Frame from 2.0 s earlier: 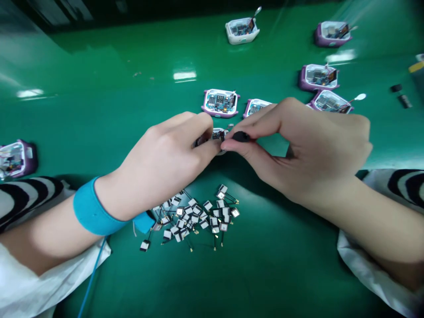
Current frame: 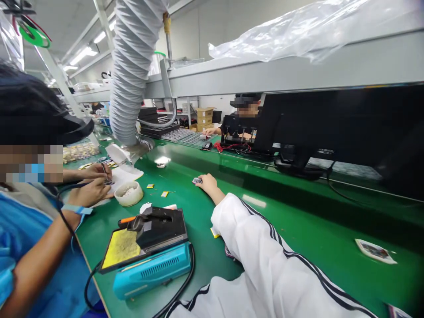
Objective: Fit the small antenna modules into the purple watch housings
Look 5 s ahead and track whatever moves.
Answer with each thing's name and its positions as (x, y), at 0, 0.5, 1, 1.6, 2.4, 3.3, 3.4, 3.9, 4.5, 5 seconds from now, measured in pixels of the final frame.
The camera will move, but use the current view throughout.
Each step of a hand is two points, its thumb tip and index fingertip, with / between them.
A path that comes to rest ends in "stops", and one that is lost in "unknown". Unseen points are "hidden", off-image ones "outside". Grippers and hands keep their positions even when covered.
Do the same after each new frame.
purple watch housing: (295, 231) (396, 287) outside outside stops
right hand: (196, 183)/(198, 179) (385, 294)/(368, 252) outside unknown

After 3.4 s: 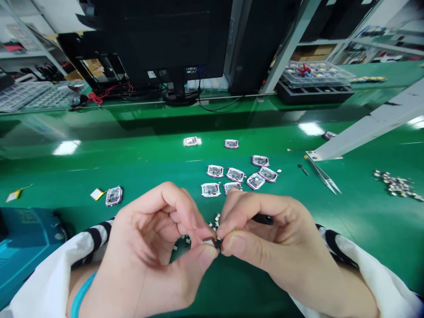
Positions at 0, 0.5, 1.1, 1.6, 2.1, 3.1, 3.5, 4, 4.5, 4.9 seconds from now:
black plastic pry tool: (262, 220) (275, 211) (267, 203) hidden hidden hidden hidden hidden hidden hidden
white watch housing: (211, 189) (211, 189) (211, 189) (211, 189) (211, 189) (213, 181) (215, 181) (204, 184) stops
white watch housing: (192, 141) (192, 141) (192, 141) (192, 141) (177, 142) (214, 168) (232, 181) stops
purple watch housing: (231, 143) (231, 143) (231, 143) (231, 143) (231, 143) (231, 143) (231, 143) (231, 143) (226, 153) (241, 163)
small antenna module with wire: (211, 243) (259, 226) (273, 219) stops
small antenna module with wire: hidden hidden (220, 215) (219, 203) (172, 168) (197, 177) hidden hidden hidden hidden
left hand: (223, 251)/(196, 239) (200, 197)/(203, 197) (220, 217)/(224, 214) (217, 206)/(220, 202) (170, 169)/(173, 167) (195, 179)/(197, 179) (210, 182)/(216, 183) (199, 188)/(202, 190) (197, 189)/(200, 191) (200, 188)/(204, 186)
right hand: (217, 244)/(222, 243) (256, 217)/(263, 226) (248, 213)/(251, 209) (224, 205)/(225, 211) (175, 142)/(175, 134) (211, 191)/(211, 177) (251, 157)/(251, 152) (225, 156)/(226, 142) (228, 161)/(226, 153) (222, 179)/(220, 163)

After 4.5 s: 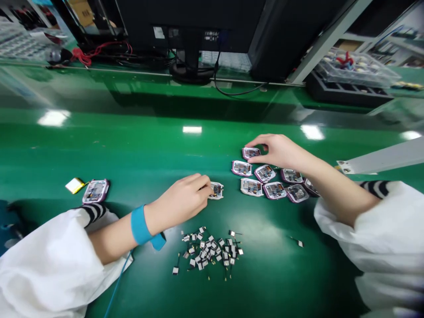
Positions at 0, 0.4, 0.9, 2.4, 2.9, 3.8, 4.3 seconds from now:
black plastic pry tool: hidden hidden (241, 193) (241, 190) (241, 190) (235, 192) (233, 193)
purple watch housing: (251, 153) (263, 166) stops
left hand: (208, 195)/(209, 195) (212, 194)/(216, 191) (213, 195)/(218, 194) (220, 192)/(214, 193) (218, 192)/(215, 195) (211, 194)/(214, 197) (211, 195)/(211, 196)
right hand: (246, 161)/(244, 150) (242, 187)/(241, 164) (222, 198)/(220, 180) (223, 197)/(222, 184) (224, 197)/(222, 183) (233, 189)/(231, 192) (232, 185)/(236, 198)

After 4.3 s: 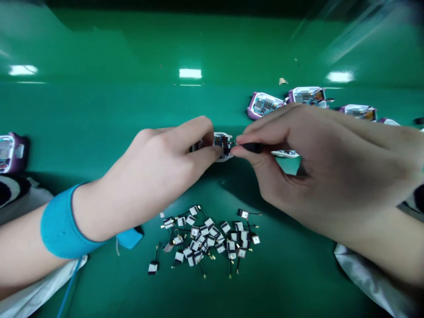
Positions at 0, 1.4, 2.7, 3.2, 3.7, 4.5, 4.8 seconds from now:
black plastic pry tool: (253, 148) (253, 190) (322, 168) hidden hidden hidden hidden
white watch housing: (219, 147) (237, 175) (272, 164) (266, 164) hidden (160, 46) (160, 46)
purple watch housing: (266, 106) (266, 106) (266, 106) (266, 106) (267, 103) (268, 99) (270, 143)
small antenna module with wire: hidden (231, 170) (252, 162) (248, 163) hidden hidden hidden
small antenna module with wire: hidden hidden hidden hidden hidden (254, 225) (260, 215)
left hand: (205, 155)/(207, 158) (229, 190)/(263, 124) (256, 189)/(279, 102) (269, 196)/(262, 117) unknown
right hand: (254, 131)/(259, 158) (255, 176)/(247, 179) (289, 145)/(273, 147) (264, 146)/(264, 157) unknown

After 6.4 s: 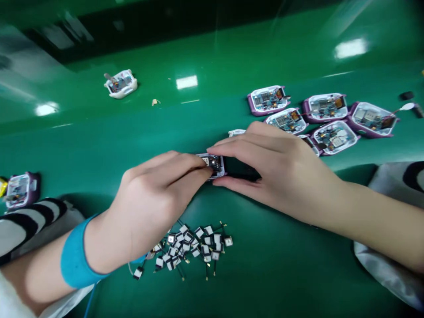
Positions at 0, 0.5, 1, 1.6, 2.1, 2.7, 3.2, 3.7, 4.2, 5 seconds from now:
black plastic pry tool: hidden hidden hidden hidden hidden hidden hidden hidden (277, 143) (246, 166)
left hand: (203, 182)/(211, 179) (208, 182)/(211, 172) (215, 182)/(212, 177) (208, 171)/(204, 179) (212, 175)/(203, 172) (217, 176)/(205, 173) unknown
right hand: (219, 180)/(213, 154) (218, 174)/(216, 159) (220, 172)/(217, 157) (221, 170)/(218, 155) (220, 170)/(218, 156) (223, 169)/(222, 160) (222, 168)/(223, 161) (220, 170)/(220, 158) (264, 145)/(240, 152) (233, 169)/(229, 164)

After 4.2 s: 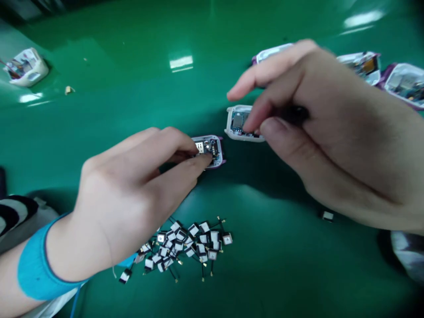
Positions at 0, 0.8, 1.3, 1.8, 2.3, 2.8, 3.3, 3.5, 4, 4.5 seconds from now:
black plastic pry tool: (296, 114) (249, 150) (239, 164) (260, 154) (248, 158) (238, 161) (240, 160) (241, 163) (235, 163) hidden
left hand: (203, 156)/(200, 166) (197, 167)/(198, 171) (195, 167)/(196, 170) (198, 167)/(199, 165) (200, 169)/(193, 171) (193, 167)/(190, 172) (195, 166)/(190, 175) (189, 163)/(191, 173) (181, 164)/(188, 175) (196, 169)/(197, 169)
right hand: (275, 119)/(241, 131) (231, 155)/(226, 150) (234, 167)/(217, 165) (253, 167)/(240, 144) (233, 158)/(220, 158) (229, 161)/(224, 164) (230, 156)/(233, 175) (229, 160)/(237, 183) (224, 161)/(242, 183) unknown

